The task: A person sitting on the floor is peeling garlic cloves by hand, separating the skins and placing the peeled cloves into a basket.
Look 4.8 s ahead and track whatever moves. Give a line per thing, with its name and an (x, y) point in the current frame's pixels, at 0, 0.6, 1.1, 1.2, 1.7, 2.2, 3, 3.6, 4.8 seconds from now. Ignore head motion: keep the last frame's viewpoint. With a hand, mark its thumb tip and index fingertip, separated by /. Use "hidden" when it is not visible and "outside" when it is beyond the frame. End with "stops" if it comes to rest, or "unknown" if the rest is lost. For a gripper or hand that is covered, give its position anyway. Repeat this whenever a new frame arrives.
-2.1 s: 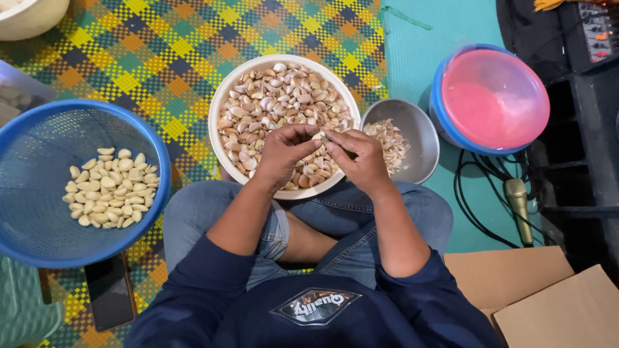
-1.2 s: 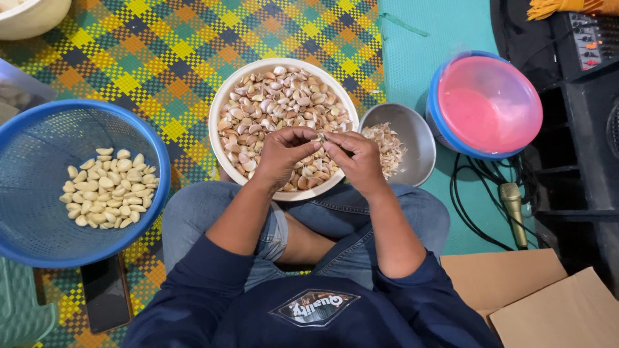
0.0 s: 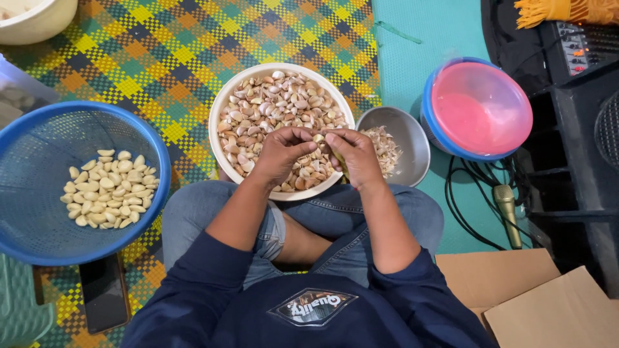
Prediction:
small knife with yellow-green handle: (338, 158) (411, 124) (414, 125) (413, 125) (410, 126) (397, 125) (352, 129) (349, 129) (336, 127)
left hand: (319, 145)/(311, 139) (148, 122)/(158, 112) (214, 117)/(209, 106) (231, 106)/(224, 96) (284, 90)/(274, 92) (259, 103)/(267, 90) (269, 120)/(275, 124) (265, 128)/(266, 131) (321, 118)/(315, 108)
right hand: (328, 135)/(324, 132) (399, 111)/(409, 137) (409, 128)/(410, 126) (410, 125)/(411, 132) (404, 127)/(407, 134) (392, 121)/(398, 133) (341, 128)/(348, 129) (339, 128)/(345, 131) (328, 126)/(330, 107)

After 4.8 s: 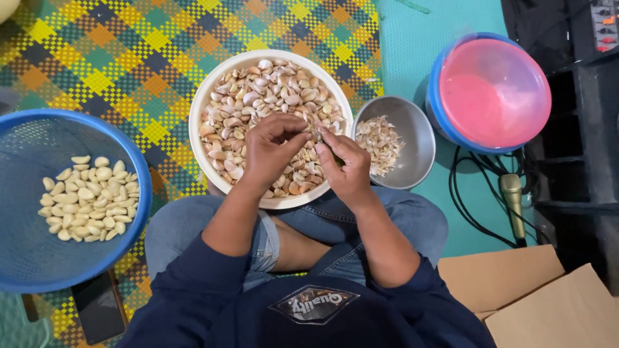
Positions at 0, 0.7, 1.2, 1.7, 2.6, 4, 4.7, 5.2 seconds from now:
small knife with yellow-green handle: (329, 148) (327, 149) (327, 148) (327, 148) (335, 163) (329, 148) (330, 147) (337, 165)
left hand: (311, 135)/(304, 124) (310, 135)/(309, 134) (311, 137)/(311, 138) (313, 138)/(313, 141) (318, 139)/(315, 135) (312, 135)/(307, 117) (318, 141)/(310, 124) (319, 140)/(313, 121)
right hand: (319, 147)/(321, 125) (319, 148)/(322, 128) (317, 145)/(318, 128) (322, 143)/(318, 133) (329, 140)/(325, 138) (319, 148)/(322, 126) (320, 144)/(321, 134) (329, 140)/(329, 138)

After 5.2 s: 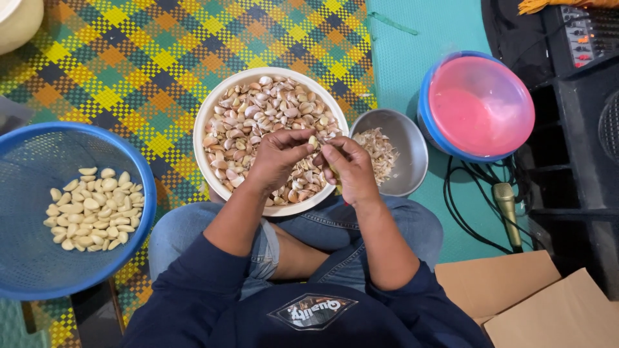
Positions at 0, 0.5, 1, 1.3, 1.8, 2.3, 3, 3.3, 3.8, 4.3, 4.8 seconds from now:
small knife with yellow-green handle: (334, 171) (327, 152) (323, 154) (324, 154) (327, 152) (327, 152) (343, 165) (340, 165) (334, 151) (379, 142) (411, 136)
right hand: (326, 147)/(326, 146) (318, 151)/(321, 136) (313, 155)/(315, 138) (314, 154)/(316, 141) (319, 150)/(318, 143) (316, 151)/(316, 142) (339, 141)/(339, 139) (332, 145)/(332, 131) (326, 146)/(325, 134) (371, 127)/(373, 118) (397, 135)/(406, 142)

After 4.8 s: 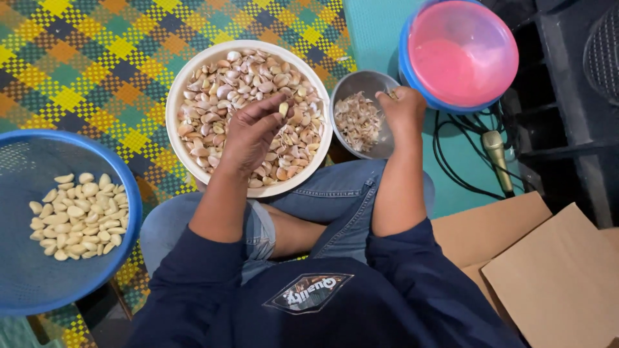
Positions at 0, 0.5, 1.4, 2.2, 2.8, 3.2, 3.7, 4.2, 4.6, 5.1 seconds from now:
small knife with yellow-green handle: (393, 95) (391, 89) (307, 125) (306, 124) (323, 132) (310, 122) (319, 131) (319, 135) (317, 135) (303, 122)
left hand: (281, 116)/(279, 95) (282, 115)/(279, 91) (292, 123)/(286, 102) (296, 126)/(287, 104) (285, 119)/(284, 99) (286, 121)/(285, 102) (287, 120)/(285, 99) (269, 108)/(274, 97) (276, 109)/(281, 96) (285, 113)/(284, 100)
right hand: (379, 95)/(388, 102) (379, 84)/(384, 88) (300, 126)/(297, 106) (296, 122)/(295, 110) (316, 112)/(312, 101) (304, 123)/(301, 108) (314, 114)/(310, 105) (311, 117)/(307, 103) (309, 120)/(305, 105) (299, 125)/(300, 103)

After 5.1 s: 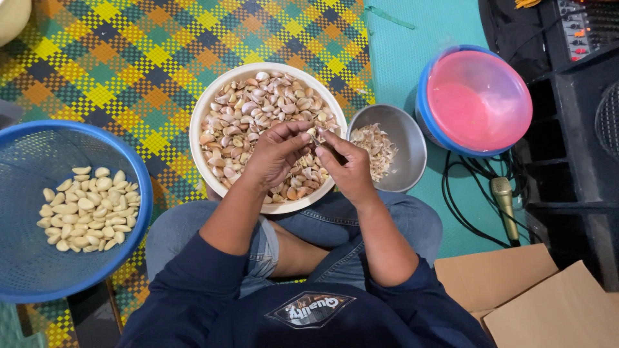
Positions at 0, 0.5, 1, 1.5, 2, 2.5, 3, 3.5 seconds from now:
small knife with yellow-green handle: (324, 146) (325, 146) (326, 145) (324, 146) (336, 164) (418, 128) (420, 125) (413, 125)
garlic clove: (310, 133) (313, 136) (314, 140) (312, 142) (314, 141) (306, 130) (299, 123) (299, 124)
left hand: (308, 136)/(308, 123) (309, 138)/(308, 131) (312, 141)/(310, 134) (311, 145)/(308, 135) (313, 143)/(313, 131) (300, 132)/(304, 121) (294, 129)/(296, 111) (292, 129)/(296, 112)
right hand: (320, 148)/(323, 128) (316, 149)/(319, 134) (319, 146)/(322, 136) (318, 150)/(320, 142) (329, 139)/(330, 139) (410, 120)/(409, 125) (405, 130)/(415, 130) (403, 120)/(409, 134)

